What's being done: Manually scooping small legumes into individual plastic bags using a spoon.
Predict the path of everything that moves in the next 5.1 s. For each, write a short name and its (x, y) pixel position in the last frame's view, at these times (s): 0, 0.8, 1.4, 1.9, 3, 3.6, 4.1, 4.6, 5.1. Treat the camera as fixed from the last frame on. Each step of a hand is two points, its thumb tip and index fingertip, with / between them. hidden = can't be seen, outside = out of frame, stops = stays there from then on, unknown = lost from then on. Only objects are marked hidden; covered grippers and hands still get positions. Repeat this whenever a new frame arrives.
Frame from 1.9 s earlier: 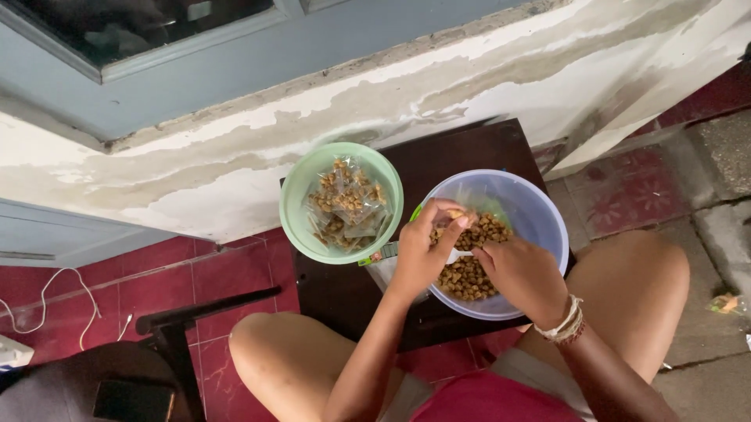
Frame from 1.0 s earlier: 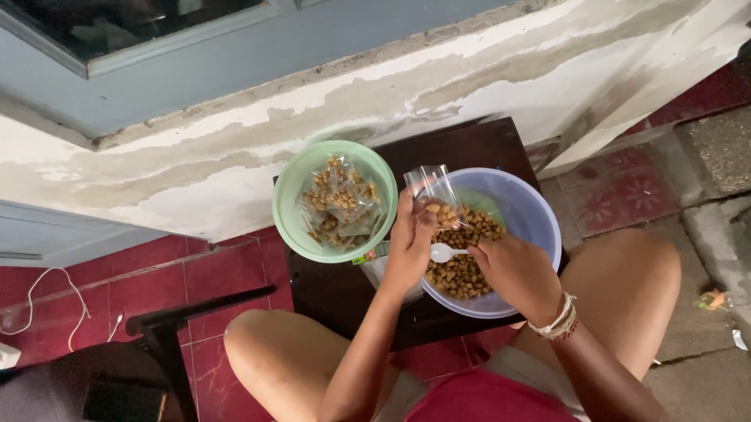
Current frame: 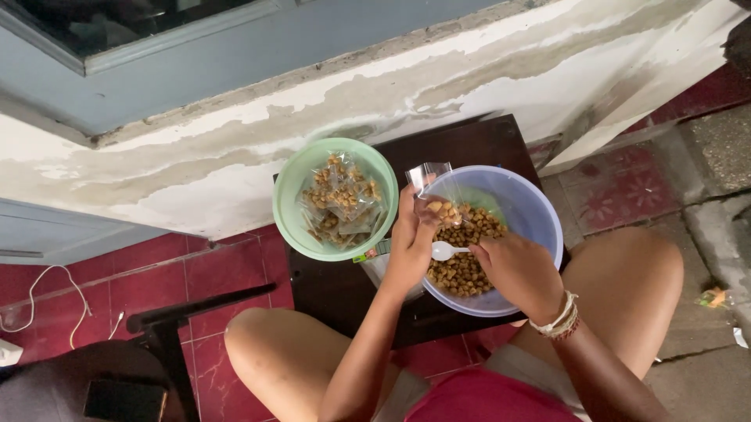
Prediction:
small clear plastic bag of legumes: (437, 197) (438, 195) (438, 197) (436, 203) (476, 189) (485, 201) (483, 198) (480, 198) (481, 206)
left hand: (426, 215)/(429, 175) (449, 215)/(430, 175) (442, 219)/(432, 176) (447, 215)/(449, 193) (476, 197)/(466, 173) (466, 189)/(475, 180) (471, 193)/(470, 170) (464, 190)/(464, 175) (464, 196)/(468, 179)
right hand: (475, 246)/(498, 267) (478, 243)/(500, 269) (478, 249)/(499, 274) (468, 232)/(480, 206) (483, 185)/(483, 175) (504, 182)/(493, 173) (493, 188)/(490, 165) (490, 190)/(488, 171) (495, 188)/(490, 175)

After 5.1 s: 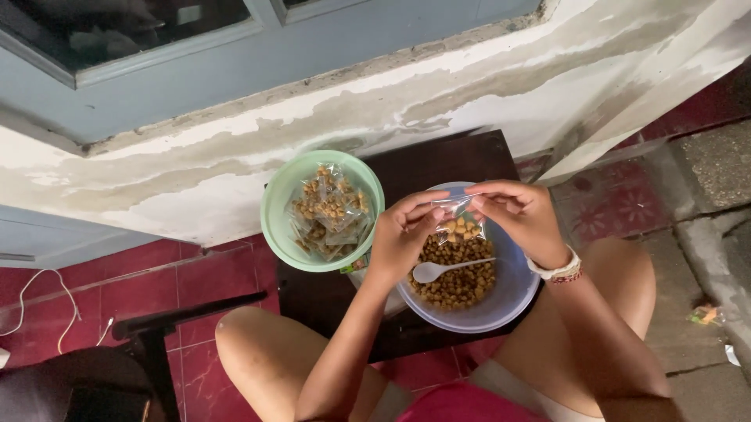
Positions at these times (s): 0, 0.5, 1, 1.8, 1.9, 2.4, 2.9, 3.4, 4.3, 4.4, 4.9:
small clear plastic bag of legumes: (460, 219) (467, 229) (459, 216) (438, 214) (442, 213) (443, 219) (449, 224) (454, 225) (469, 221) (466, 215) (456, 214)
small blue stapler: hidden hidden hidden hidden hidden (495, 164) (521, 195) (477, 225) (488, 220) (489, 214) (479, 228)
left hand: (442, 209)/(447, 192) (447, 217)/(460, 210) (433, 204)/(444, 184) (449, 211)/(441, 197) (456, 212)/(447, 196) (465, 227)/(456, 205) (474, 233)/(470, 211) (471, 231)/(458, 203) (476, 235)/(469, 208) (473, 228)/(464, 203) (471, 226)/(455, 199)
right hand: (474, 202)/(470, 189) (485, 214)/(479, 212) (481, 207)/(483, 189) (517, 170)/(520, 166) (497, 184)/(503, 181) (486, 177)/(502, 166) (539, 171)/(503, 164) (475, 197)/(485, 224) (481, 191)/(497, 220) (490, 182)/(490, 213) (473, 198)/(472, 226)

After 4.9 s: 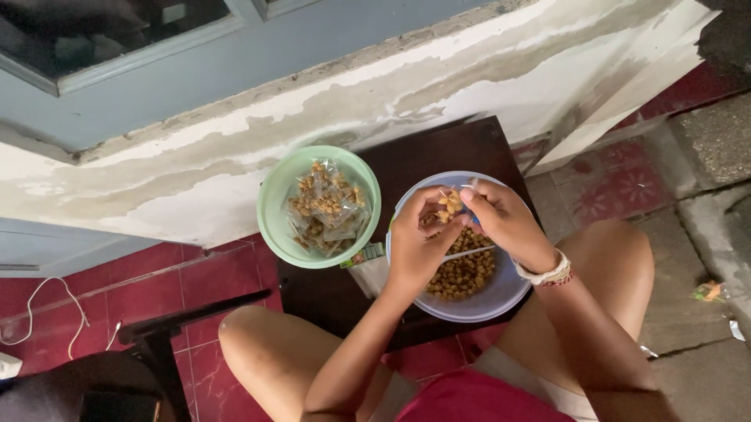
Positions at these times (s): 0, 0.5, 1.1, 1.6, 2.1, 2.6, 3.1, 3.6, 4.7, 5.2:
white plastic spoon: (455, 256) (455, 256) (455, 256) (455, 256) (455, 256) (455, 256) (436, 260) (442, 261) hidden (447, 236)
small clear plastic bag of legumes: (451, 205) (439, 197) (323, 186) (316, 181) stops
small clear plastic bag: hidden hidden hidden hidden hidden (375, 270) (365, 273) (340, 255) (438, 228) (437, 228)
small blue stapler: (474, 218) (512, 192) (517, 178) hidden hidden hidden hidden hidden hidden hidden
left hand: (465, 216)/(448, 190) (453, 212)/(437, 188) (326, 198)/(317, 174) (352, 256)/(357, 243) (400, 278)/(381, 269) (396, 276)/(380, 269) (372, 280)/(364, 266) (347, 248)/(340, 236) (447, 231)/(429, 210) (444, 229)/(425, 210)
right hand: (467, 188)/(467, 216) (528, 154)/(498, 189) (492, 180)/(533, 162) (494, 172)/(499, 177) (492, 181)/(497, 182) (507, 154)/(519, 146) (452, 254)/(463, 260) (480, 270)/(478, 268) (449, 220)/(445, 217) (461, 229)/(463, 223)

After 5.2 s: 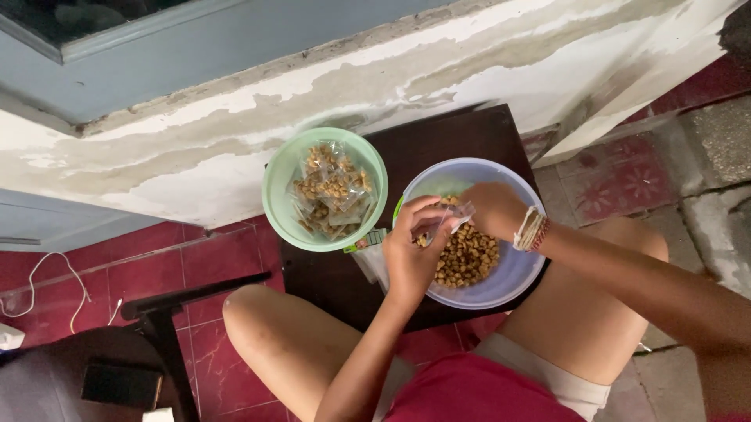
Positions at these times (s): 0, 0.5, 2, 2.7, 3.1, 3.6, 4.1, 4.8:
white plastic spoon: (454, 226) (454, 233) (480, 189) (464, 219) stops
small clear plastic bag: (448, 218) (449, 220) (433, 226) (439, 221) stops
left hand: (456, 219)/(438, 199) (457, 220)/(439, 199) (455, 224)/(420, 188) (455, 220)/(425, 190) stops
right hand: (468, 220)/(470, 214) (464, 229)/(462, 222) (526, 186)/(523, 185) (484, 215)/(481, 214) (478, 223)/(480, 223) (474, 223)/(474, 223) (483, 234)/(480, 231) (481, 221)/(477, 226)

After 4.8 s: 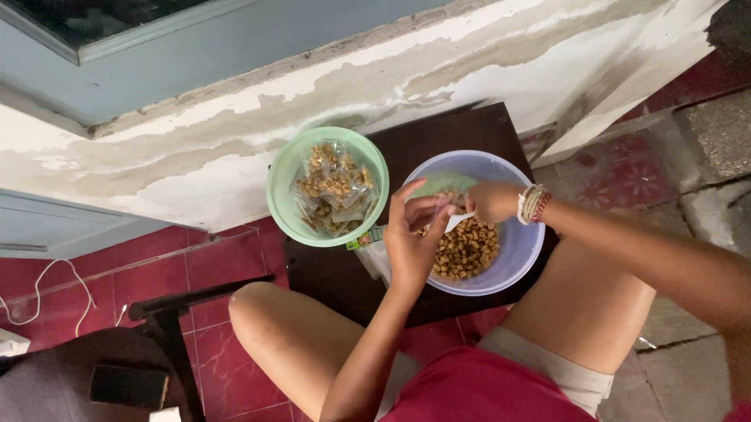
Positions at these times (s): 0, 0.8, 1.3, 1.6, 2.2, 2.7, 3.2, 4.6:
white plastic spoon: (460, 218) (497, 157) (486, 165) (489, 156) (455, 216) (447, 229) (455, 218) (479, 168)
right hand: (480, 214)/(477, 220) (547, 150)/(531, 158) (537, 158)/(519, 162) (546, 150)/(527, 152) (474, 210)/(469, 210) (461, 223)/(470, 229) (463, 211)/(461, 215) (535, 160)/(521, 177)

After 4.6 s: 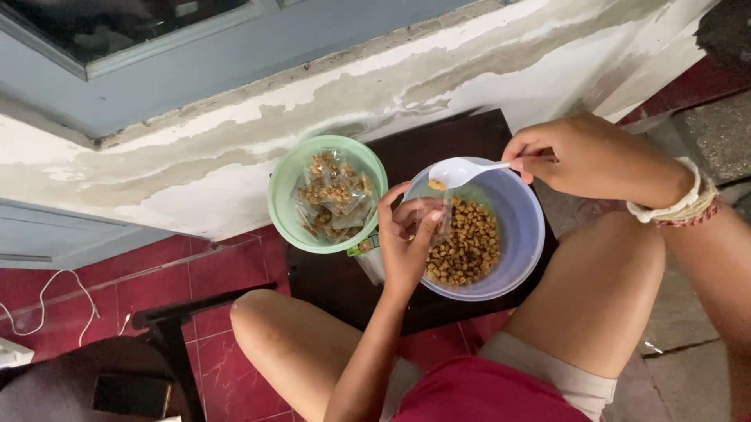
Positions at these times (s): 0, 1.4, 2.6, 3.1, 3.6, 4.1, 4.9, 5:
white plastic spoon: (472, 170) (456, 220) hidden hidden hidden hidden (458, 225) (461, 221)
left hand: (437, 213)/(411, 186) (453, 216)/(416, 183) (450, 214)/(416, 182) stops
right hand: (525, 162)/(512, 178) (464, 209)/(477, 215) (456, 215)/(476, 233) (458, 217)/(470, 223) (454, 218)/(469, 226) (454, 233)/(475, 247) (468, 217)/(469, 227) (473, 210)/(472, 223)

